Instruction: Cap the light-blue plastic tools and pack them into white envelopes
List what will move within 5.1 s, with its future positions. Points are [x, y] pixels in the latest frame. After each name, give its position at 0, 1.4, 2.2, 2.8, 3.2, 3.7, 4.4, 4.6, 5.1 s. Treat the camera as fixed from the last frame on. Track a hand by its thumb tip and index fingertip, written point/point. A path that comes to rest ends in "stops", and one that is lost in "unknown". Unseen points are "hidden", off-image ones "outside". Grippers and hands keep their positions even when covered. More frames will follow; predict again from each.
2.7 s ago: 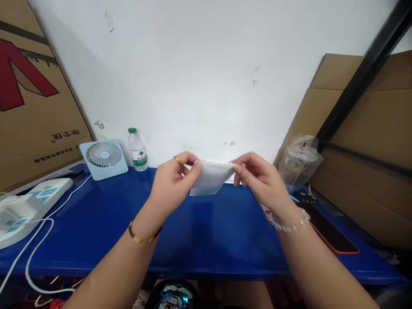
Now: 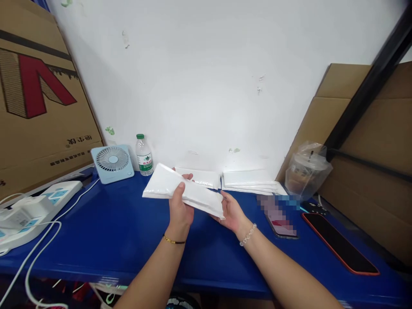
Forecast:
white padded envelope: [183, 191] [172, 176] [135, 181] [141, 207] stops
bunch of light-blue plastic tools: hidden [214, 209] [212, 214] [220, 218] [226, 219] [228, 226] [222, 226] stops
left hand: [183, 184]/[176, 172] [179, 174]/[178, 163] [135, 175]/[130, 169] [142, 198]/[105, 192] [221, 243]/[223, 218] [219, 211]/[222, 199] [213, 202]/[211, 204] [211, 202]/[211, 202] [215, 208]/[212, 209]
right hand: [218, 194]/[210, 196] [222, 196]/[224, 200] [214, 207]/[209, 197] [227, 208]/[223, 207] [236, 210]/[235, 211] [234, 212]/[232, 212] [234, 203]/[233, 205] [235, 204]/[235, 205] [229, 207]/[231, 207]

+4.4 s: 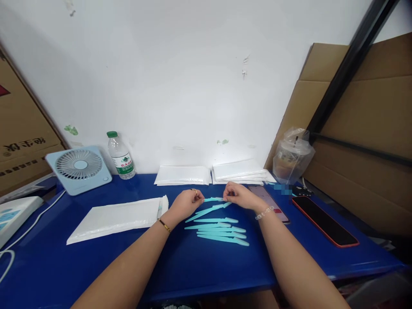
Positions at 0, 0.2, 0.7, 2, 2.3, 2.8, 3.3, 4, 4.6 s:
light-blue plastic eyebrow razor: [208, 226] [208, 226] [208, 226] [208, 226] [208, 226] [208, 226] [208, 226] [212, 209] [212, 215]
light-blue plastic eyebrow razor: [216, 221] [216, 221] [216, 221] [216, 221] [216, 221] [214, 208] [212, 206] hidden hidden
left hand: [204, 201]/[203, 203] [202, 201]/[202, 200] [207, 207]/[204, 208] [207, 208]/[207, 210] [205, 205]/[207, 196] [210, 208]/[212, 206] [207, 210]/[209, 203] [211, 209]/[211, 209] [208, 208]/[209, 199]
right hand: [226, 199]/[226, 200] [227, 199]/[227, 200] [221, 204]/[223, 202] [226, 206]/[227, 205] [231, 207]/[230, 202] [224, 209]/[225, 209] [228, 206]/[228, 204] [224, 210]/[226, 210] [237, 228]/[236, 223]

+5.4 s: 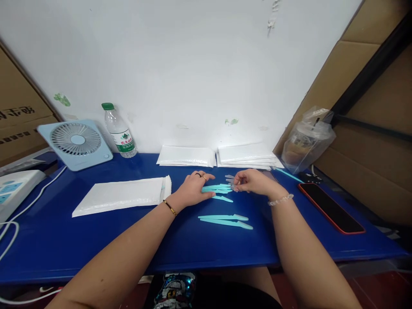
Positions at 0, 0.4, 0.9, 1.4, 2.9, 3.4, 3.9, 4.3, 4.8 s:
light-blue plastic eyebrow razor: [227, 223] [227, 223] [227, 223] [217, 221] [212, 177] [212, 177] hidden hidden hidden
light-blue plastic eyebrow razor: [223, 217] [218, 215] [215, 192] hidden hidden hidden hidden hidden hidden
left hand: [214, 193]/[215, 182] [216, 192]/[217, 183] [212, 190]/[213, 186] [213, 186]/[214, 178] [207, 179]/[210, 176] [208, 188]/[208, 185] [207, 184]/[205, 187] [206, 179]/[203, 181] [206, 178]/[202, 180]
right hand: [236, 192]/[236, 189] [237, 212]/[235, 210] [235, 189]/[236, 188] [238, 218]/[237, 217] [224, 172]/[223, 178] [224, 171]/[226, 176] [238, 189]/[238, 188] [233, 175]/[232, 176] [230, 176]/[229, 175]

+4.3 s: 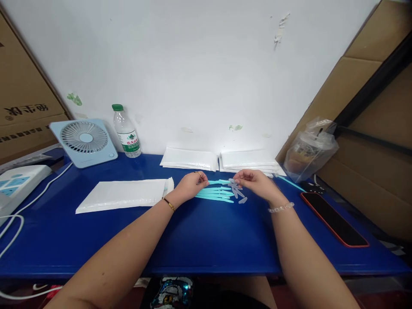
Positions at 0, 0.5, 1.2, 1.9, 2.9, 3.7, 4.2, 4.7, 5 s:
left hand: [209, 183]/[206, 184] [209, 182]/[205, 184] [207, 187]/[206, 184] [207, 188]/[207, 187] [208, 184]/[205, 186] [209, 189]/[205, 192] [209, 186]/[205, 188] [209, 186]/[207, 182] [208, 192]/[206, 194]
right hand: [237, 180]/[235, 181] [233, 180]/[232, 180] [231, 183]/[232, 183] [234, 185]/[234, 186] [231, 178]/[231, 181] [242, 192]/[243, 190] [234, 188]/[233, 187] [237, 184]/[235, 183] [238, 190]/[238, 190]

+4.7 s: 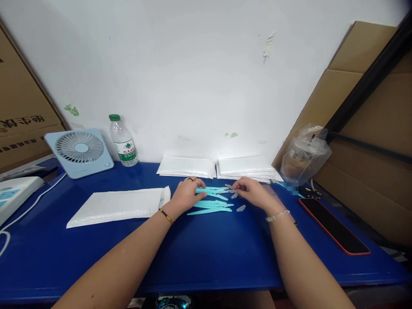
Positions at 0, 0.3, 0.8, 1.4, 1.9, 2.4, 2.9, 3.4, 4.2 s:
left hand: [206, 194]/[204, 190] [206, 200]/[203, 203] [205, 192]/[201, 194] [207, 191]/[203, 193] [209, 205]/[206, 204] [207, 206]/[206, 207] [202, 202]/[200, 206] [202, 201]/[200, 206] [206, 211]/[206, 210]
right hand: [234, 192]/[232, 190] [236, 197]/[236, 197] [233, 185]/[232, 185] [224, 185]/[224, 189] [243, 210]/[242, 207] [239, 205]/[238, 205] [235, 205]/[234, 206] [234, 206]/[232, 206] [241, 202]/[242, 201]

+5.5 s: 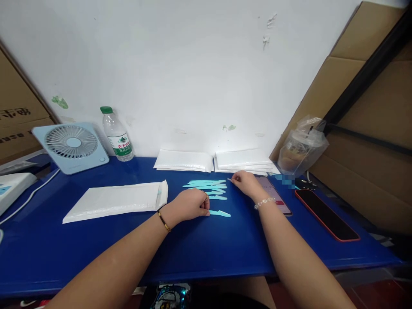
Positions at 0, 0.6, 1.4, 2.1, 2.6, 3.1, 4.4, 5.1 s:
white padded envelope: [117, 201] [117, 201] [117, 201] [117, 201] [117, 201] [117, 201] [169, 190] [179, 190]
bunch of light-blue plastic tools: [209, 189] [209, 189] [212, 192] [213, 195] [213, 197] [212, 200] [211, 188] [216, 184]
left hand: [209, 213]/[205, 211] [205, 201]/[203, 202] [208, 207]/[205, 198] [206, 198]/[204, 195] [208, 213]/[206, 182] [202, 205]/[205, 199] [169, 196]/[180, 183] [196, 194]/[193, 180]
right hand: [233, 182]/[233, 183] [232, 200]/[230, 202] [225, 202]/[223, 197] [226, 196]/[222, 190] [219, 208]/[215, 182] [218, 203]/[215, 199] [221, 187]/[214, 184] [226, 184]/[223, 170]

